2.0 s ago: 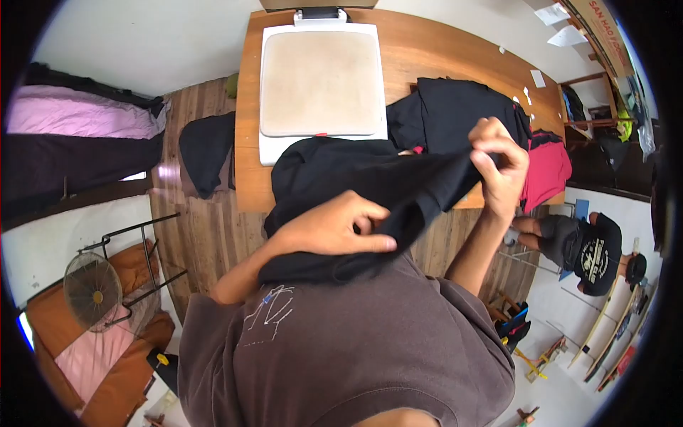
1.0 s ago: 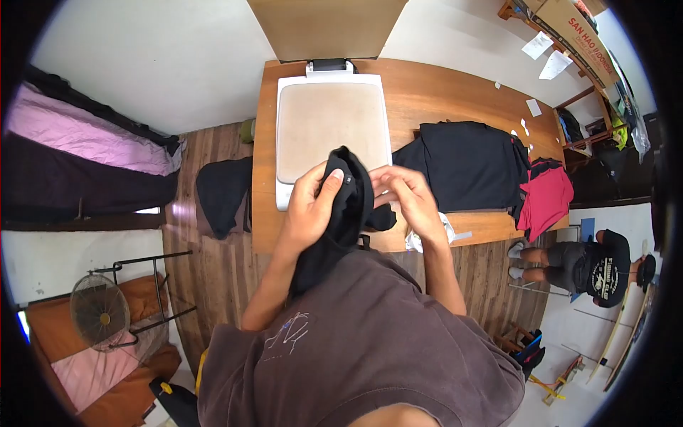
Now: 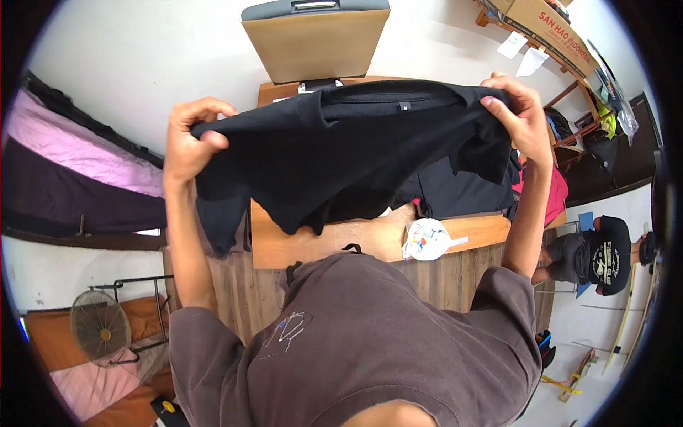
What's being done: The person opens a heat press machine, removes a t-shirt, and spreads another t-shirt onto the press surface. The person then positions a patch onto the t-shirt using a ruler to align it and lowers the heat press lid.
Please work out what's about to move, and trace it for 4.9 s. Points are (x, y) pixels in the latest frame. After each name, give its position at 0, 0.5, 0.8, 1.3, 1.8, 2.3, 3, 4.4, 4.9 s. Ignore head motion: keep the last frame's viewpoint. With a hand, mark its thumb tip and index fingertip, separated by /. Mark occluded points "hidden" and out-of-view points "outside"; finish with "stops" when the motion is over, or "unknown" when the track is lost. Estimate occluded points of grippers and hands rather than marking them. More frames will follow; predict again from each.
black t-shirt: (347, 149) (349, 132) (339, 132) (350, 167) (330, 299) (345, 268) (330, 158) (333, 158) (334, 170)
left hand: (234, 121)/(222, 123) (215, 80)/(186, 88) (186, 98)/(165, 106) (151, 151)/(144, 144) (158, 212)/(147, 201) (214, 165)/(202, 170) (256, 97)/(245, 102) (273, 215)/(273, 220) (274, 225)/(271, 226)
right hand: (481, 102)/(481, 93) (491, 79)/(497, 87) (512, 93)/(528, 114) (527, 109)/(530, 112) (497, 209)/(498, 203) (474, 176)/(476, 179) (390, 81)/(392, 86) (402, 184)/(411, 185) (403, 199)/(405, 200)

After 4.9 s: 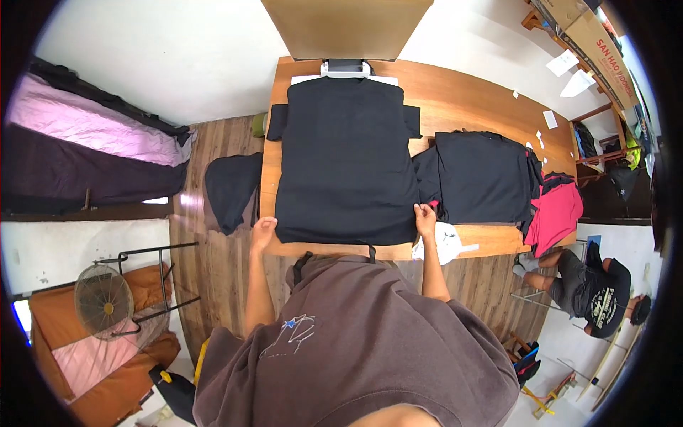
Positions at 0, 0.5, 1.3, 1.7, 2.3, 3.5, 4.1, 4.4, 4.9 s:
left hand: (276, 219)/(273, 219) (329, 145)/(317, 124) (321, 119)/(308, 100) (321, 217)/(316, 193) (299, 255)/(286, 235) (300, 247)/(285, 233) stops
right hand: (414, 205)/(417, 205) (373, 134)/(377, 120) (388, 116)/(401, 102) (381, 188)/(390, 172) (428, 242)/(448, 232) (441, 240)/(441, 235) (431, 249)/(438, 238) (433, 248)/(438, 239) (436, 242)/(439, 239)

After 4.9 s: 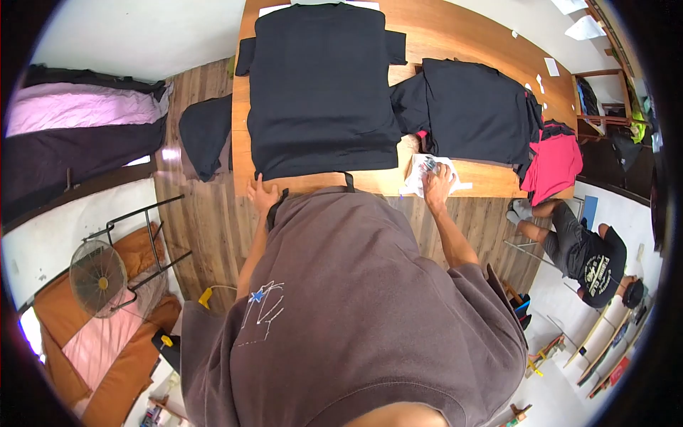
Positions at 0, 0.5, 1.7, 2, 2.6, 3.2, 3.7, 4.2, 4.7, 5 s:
round white patch: hidden hidden hidden hidden hidden hidden hidden (448, 188) (429, 129) (390, 95)
left hand: (275, 186)/(259, 173) (275, 185)/(260, 172) (272, 185)/(259, 173) (272, 186)/(259, 173) (272, 186)/(259, 173) (272, 186)/(259, 173) (271, 185)/(259, 173) (264, 188)/(255, 183) (257, 208)/(246, 206) (258, 179)/(243, 179)
right hand: (425, 177)/(428, 175) (422, 182)/(425, 178) (438, 169)/(445, 169) (447, 168)/(453, 167) (421, 176)/(432, 169) (436, 173)/(435, 176) (445, 179)/(443, 181) (448, 181)/(450, 175) (438, 125)/(435, 118) (398, 88)/(396, 84)

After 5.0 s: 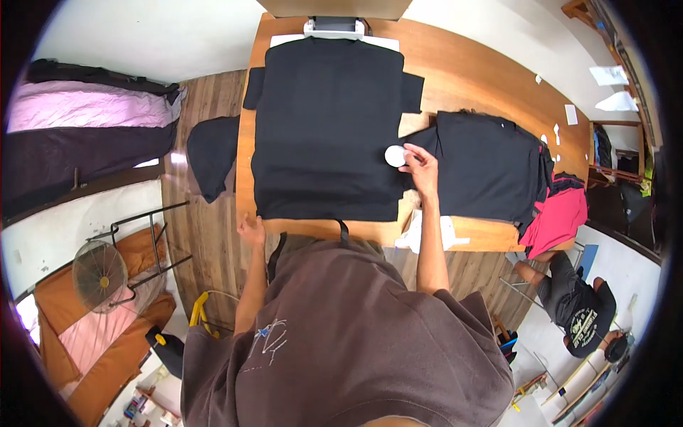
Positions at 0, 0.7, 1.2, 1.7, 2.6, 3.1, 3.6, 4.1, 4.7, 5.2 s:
round white patch: (396, 156) (340, 89) (348, 88) (355, 79) (367, 72) stops
metal ruler: (460, 241) hidden hidden hidden hidden (459, 241) (457, 240) (447, 254) (452, 276) (398, 106)
left hand: (259, 216)/(245, 213) (265, 197)/(245, 200) unknown
right hand: (405, 152)/(404, 145) (338, 96)/(339, 84) (357, 79)/(362, 71) (349, 80)/(356, 80) (381, 76)/(389, 77) (473, 239)/(470, 242) (450, 236)/(446, 241) (453, 251)/(448, 252) (473, 272)/(470, 272) (395, 106)/(398, 101)

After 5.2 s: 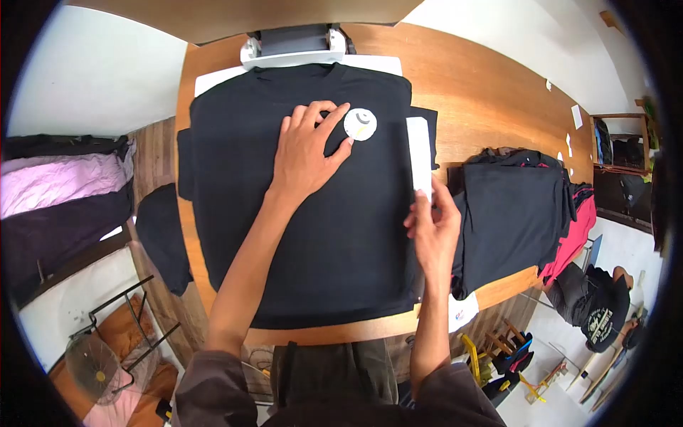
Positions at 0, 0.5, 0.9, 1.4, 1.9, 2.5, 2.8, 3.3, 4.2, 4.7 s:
round white patch: (361, 124) (362, 124) (362, 124) (357, 129) (356, 130) (355, 131) (355, 131) (356, 130) (358, 140) (358, 141)
metal ruler: (422, 187) (376, 202) (382, 213) (425, 157) (414, 135) (411, 132) (411, 132) (412, 132) (415, 138) (413, 138)
left hand: (347, 142)/(348, 108) (345, 138)/(351, 116) (344, 138)/(351, 118) (343, 140)/(342, 113) (344, 149)/(341, 121) (343, 149)/(339, 125) (342, 150)/(345, 127) (350, 146)/(347, 122) (351, 152)/(348, 128) (344, 146)/(343, 121)
right hand: (419, 192)/(420, 176) (373, 192)/(384, 170) (381, 191)/(394, 170) (410, 151)/(418, 149) (395, 135)/(413, 133) (394, 134)/(413, 128) (395, 134)/(415, 127) (398, 134)/(418, 126) (400, 139)/(418, 131) (399, 140)/(419, 131)

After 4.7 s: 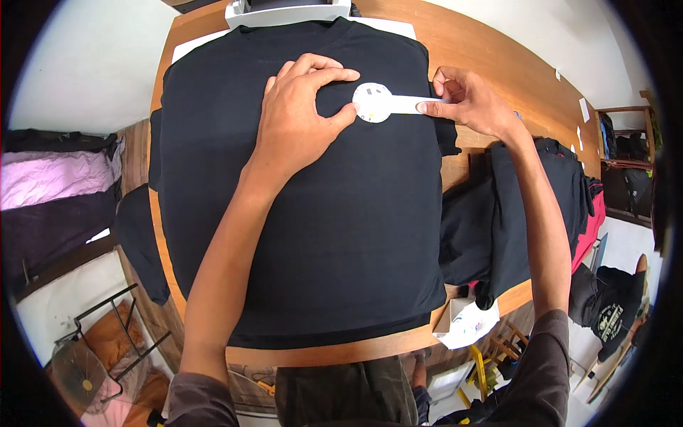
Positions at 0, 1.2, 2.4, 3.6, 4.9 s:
metal ruler: (438, 107) (387, 205) (376, 204) (381, 225) (388, 241)
left hand: (354, 109)/(352, 77) (361, 115)/(364, 91) (357, 111)/(364, 84) (361, 109)/(366, 86) (359, 157)/(363, 111)
right hand: (420, 108)/(444, 99) (381, 206)/(389, 160) (371, 197)/(379, 154) (369, 190)/(382, 149) (374, 193)/(390, 154)

